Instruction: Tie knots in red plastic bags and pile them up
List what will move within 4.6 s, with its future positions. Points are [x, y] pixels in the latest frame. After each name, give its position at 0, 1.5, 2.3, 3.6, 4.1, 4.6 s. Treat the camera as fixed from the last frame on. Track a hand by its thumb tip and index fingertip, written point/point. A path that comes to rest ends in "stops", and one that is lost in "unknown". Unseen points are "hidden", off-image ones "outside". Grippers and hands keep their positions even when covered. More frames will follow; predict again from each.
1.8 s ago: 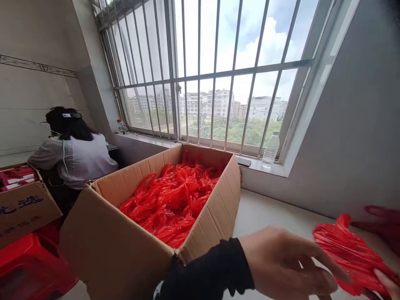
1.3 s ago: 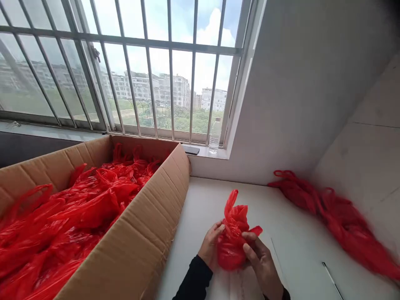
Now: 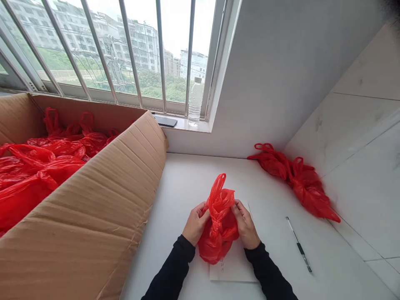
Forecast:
red plastic bag: [218, 227] [217, 223] [215, 218] [217, 206] stops
left hand: [216, 209]/[218, 206] [218, 212]/[219, 204] [210, 205]/[212, 199] [215, 206]/[213, 195] stops
right hand: [233, 205]/[226, 201] [225, 210]/[222, 207] [226, 209]/[222, 208] [229, 208]/[226, 201] stops

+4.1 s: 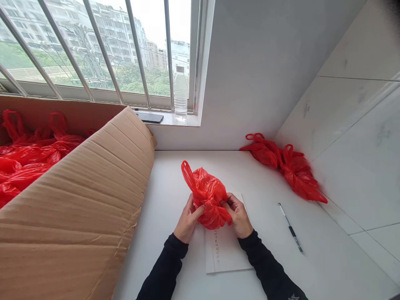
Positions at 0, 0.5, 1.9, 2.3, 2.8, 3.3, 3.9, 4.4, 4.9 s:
red plastic bag: [210, 201] [211, 202] [209, 204] [210, 206] [210, 204] [212, 205] [211, 209] [212, 205] [210, 206]
left hand: [205, 204]/[204, 190] [208, 207]/[206, 190] [205, 203]/[205, 195] [209, 204]/[207, 194] [207, 205]/[207, 206] [208, 204]/[209, 205] [209, 204]/[209, 206] [209, 204]/[209, 202] [209, 204]/[209, 202]

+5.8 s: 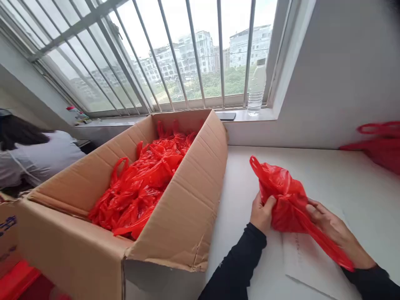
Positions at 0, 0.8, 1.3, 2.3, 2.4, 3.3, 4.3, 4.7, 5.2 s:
red plastic bag: [286, 200] [284, 198] [286, 195] [282, 198] [284, 197] [281, 194] [290, 202] [307, 217] [286, 201]
left hand: [277, 197]/[278, 193] [278, 198]/[277, 197] [284, 194]/[281, 191] [283, 195]/[282, 190] [282, 195]/[281, 189] [279, 191]/[273, 182] [283, 197]/[282, 188] [289, 204]/[295, 200] [278, 194]/[277, 183]

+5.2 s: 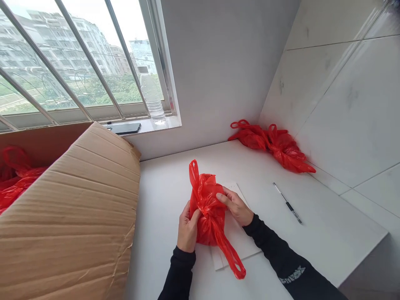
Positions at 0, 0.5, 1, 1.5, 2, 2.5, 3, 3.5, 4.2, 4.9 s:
red plastic bag: [208, 210] [203, 201] [202, 196] [197, 192] [200, 194] [201, 194] [194, 192] [194, 193] [201, 194] [205, 199]
left hand: [201, 205]/[200, 193] [199, 206]/[197, 194] [206, 208]/[196, 191] [206, 209]/[195, 191] [205, 207]/[197, 191] [201, 205]/[195, 193] [194, 206]/[187, 191] [194, 206]/[186, 192] [204, 208]/[196, 193] [192, 205]/[192, 192]
right hand: [219, 193]/[211, 191] [213, 202]/[209, 192] [221, 191]/[217, 185] [215, 203]/[213, 201] [214, 199]/[215, 188] [217, 196]/[218, 194] [211, 207]/[209, 197] [220, 195]/[210, 190] [215, 200]/[210, 189] [218, 195]/[215, 197]

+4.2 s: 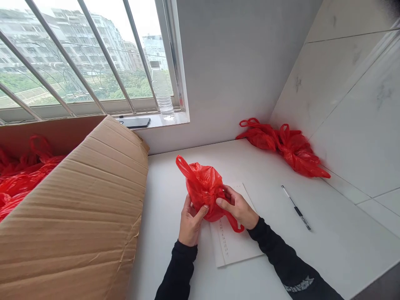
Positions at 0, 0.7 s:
left hand: [208, 205]/[201, 190] [197, 201]/[197, 189]
right hand: [220, 198]/[215, 187] [223, 193]/[219, 195]

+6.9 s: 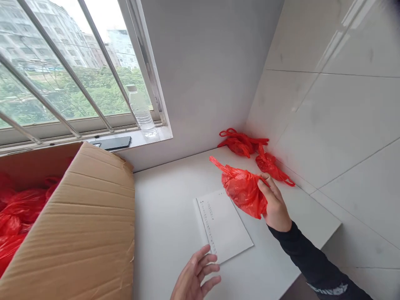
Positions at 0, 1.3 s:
red plastic bag: [244, 190] [198, 281]
right hand: [259, 184]/[252, 183] [208, 246]/[205, 240]

